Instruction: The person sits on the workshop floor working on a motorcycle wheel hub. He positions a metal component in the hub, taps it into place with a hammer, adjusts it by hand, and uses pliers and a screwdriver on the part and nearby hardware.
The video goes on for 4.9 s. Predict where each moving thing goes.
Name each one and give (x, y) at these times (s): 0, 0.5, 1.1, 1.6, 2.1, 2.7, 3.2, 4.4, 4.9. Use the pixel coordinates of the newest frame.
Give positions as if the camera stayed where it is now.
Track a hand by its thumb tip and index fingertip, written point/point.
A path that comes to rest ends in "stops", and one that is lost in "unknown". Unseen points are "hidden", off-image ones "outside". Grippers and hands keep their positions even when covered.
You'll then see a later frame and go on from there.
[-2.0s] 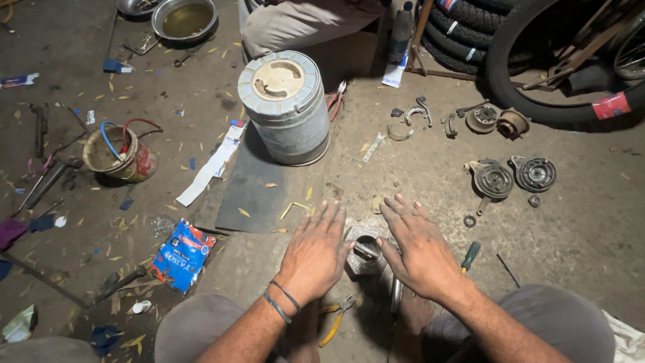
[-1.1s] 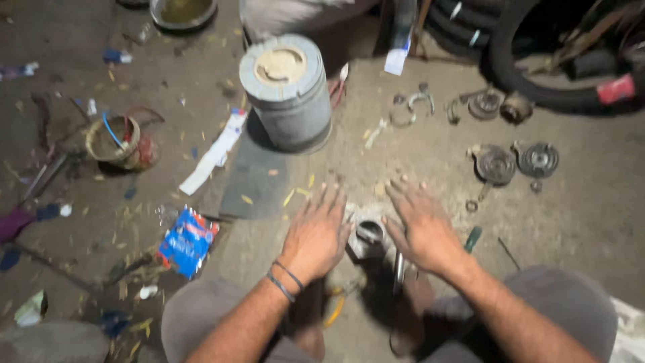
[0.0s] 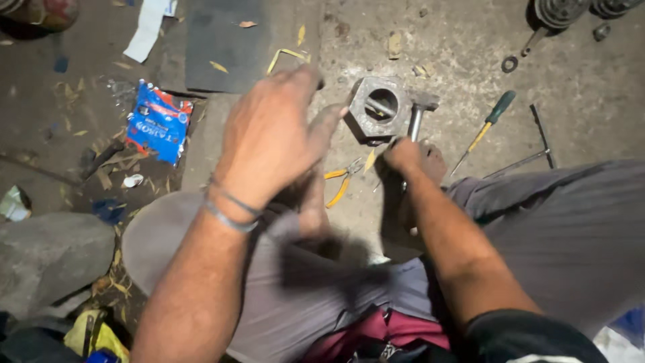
left hand: (339, 109)/(313, 76) (348, 85)/(330, 53) (366, 86)/(354, 75) (351, 103)/(339, 79) (354, 107)/(342, 80) (359, 114)/(346, 88) (365, 114)/(352, 90) (359, 110)/(352, 80) unknown
right hand: (383, 150)/(396, 146) (388, 100)/(392, 94) (370, 107)/(373, 102) (373, 110)/(374, 108) (370, 111)/(373, 110) (365, 119)/(369, 102) (362, 104)/(366, 102) (382, 100)/(388, 95) unknown

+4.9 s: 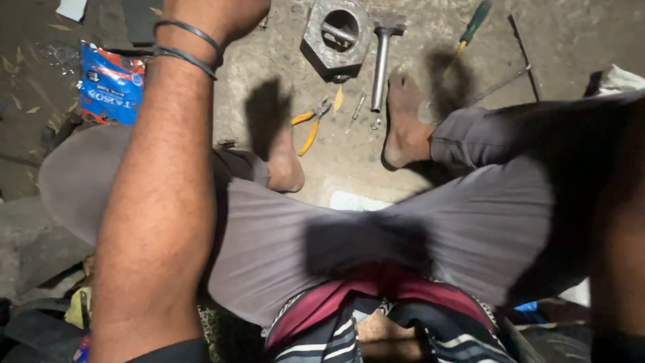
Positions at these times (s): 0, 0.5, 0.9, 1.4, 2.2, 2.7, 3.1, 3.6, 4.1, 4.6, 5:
yellow-handled pliers: (311, 124) (311, 124) (311, 124) (321, 94) outside outside outside outside (356, 11) (350, 11) outside

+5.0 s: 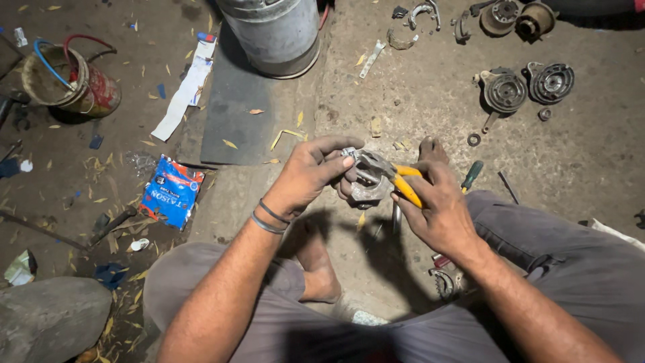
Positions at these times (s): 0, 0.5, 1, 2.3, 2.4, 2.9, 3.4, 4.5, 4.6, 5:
yellow-handled pliers: (393, 175) (390, 182) (387, 168) (347, 170) (348, 169) (350, 171) (349, 165) (346, 160) stops
steel hammer: (396, 210) (396, 210) (396, 210) (410, 165) (405, 155) (396, 145) (396, 146) (391, 148) (419, 125) (384, 162)
small shiny metal piece: (349, 153) (348, 155) (379, 122) (366, 156) stops
left hand: (349, 161)/(361, 146) (350, 165)/(361, 148) (398, 197)/(386, 186) (332, 176)/(330, 172) (333, 176)/(329, 171) (337, 177)/(332, 172) (336, 174)/(330, 168) (332, 162)/(332, 157) stops
right hand: (396, 200)/(399, 177) (395, 205)/(399, 188) (377, 183)/(377, 186) (396, 170)/(400, 180) (392, 167)/(393, 175) (382, 162)/(391, 167) (383, 156)/(391, 166) (379, 156)/(386, 170) (397, 146)/(401, 161) (375, 168)/(382, 182)

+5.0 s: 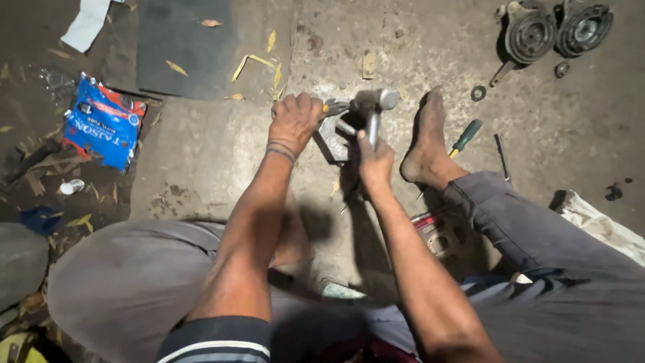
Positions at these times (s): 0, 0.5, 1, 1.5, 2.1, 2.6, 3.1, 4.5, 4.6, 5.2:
yellow-handled pliers: (328, 108) (328, 110) (329, 111) (330, 110) (328, 111) (296, 123) (301, 139) (291, 138) stops
steel hammer: (374, 116) (365, 127) (425, 120) (504, 68) (409, 102) (396, 131) (403, 126) stops
small shiny metal piece: (354, 105) (354, 106) (354, 106) (356, 105) (356, 108) (357, 109) (363, 107) (347, 112) (340, 109) hidden
left hand: (310, 110)/(310, 102) (310, 113)/(310, 105) (313, 114)/(312, 106) (314, 113)/(312, 104) (314, 114)/(311, 109) (294, 138)/(286, 128) (300, 109)/(297, 105) (349, 107)/(353, 104) (345, 102)/(348, 97) (312, 95)/(306, 91)
right hand: (363, 123)/(368, 139) (358, 132)/(363, 142) (403, 116)/(388, 131) (446, 90)/(434, 106) (390, 108)/(391, 122) (388, 129)/(406, 123) (356, 106)/(364, 89) (353, 109)/(356, 96) (352, 106)/(356, 98) (344, 63)/(350, 66)

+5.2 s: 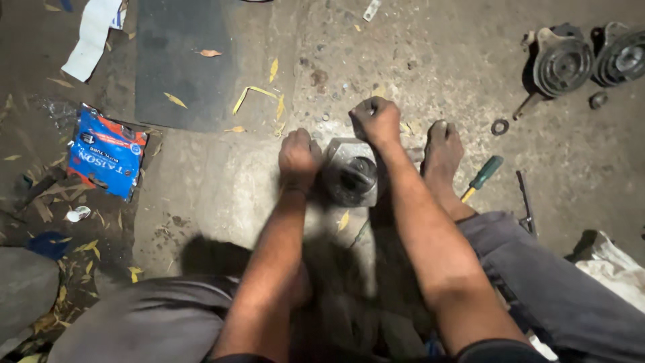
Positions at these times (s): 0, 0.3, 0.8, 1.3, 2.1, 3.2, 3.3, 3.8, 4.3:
flat silver metal strip: (373, 8) (373, 8) (373, 8) (373, 8) hidden hidden hidden hidden (459, 192)
left hand: (315, 134)/(309, 130) (315, 136)/(304, 140) (315, 138)/(304, 143) (317, 148)/(301, 134) (301, 131)/(293, 141) (433, 78)/(423, 65) (460, 136)/(454, 118) (357, 177)/(353, 170) (351, 176)/(347, 172)
right hand: (350, 103)/(357, 104) (349, 98)/(357, 99) (340, 78)/(341, 74) outside (554, 170)/(558, 169) (484, 186)/(481, 185) (490, 172)/(481, 168) (458, 190)/(466, 192) (429, 145)/(433, 150)

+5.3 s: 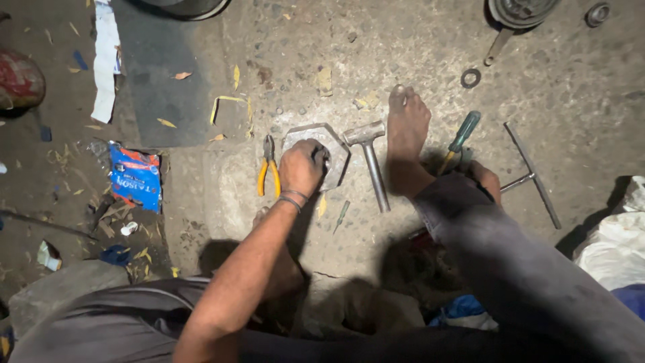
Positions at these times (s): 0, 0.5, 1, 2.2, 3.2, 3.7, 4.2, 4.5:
left hand: (320, 152)/(317, 148) (375, 230)/(376, 222) (362, 136)/(365, 120) (435, 147)/(440, 135) (347, 156)/(332, 118) (346, 165)/(330, 124) (344, 176)/(329, 137) (346, 172)/(327, 136)
right hand: (392, 92)/(397, 97) (399, 84)/(403, 86) (454, 104)/(456, 68) (464, 144)/(471, 133) (416, 185)/(406, 181) outside outside outside

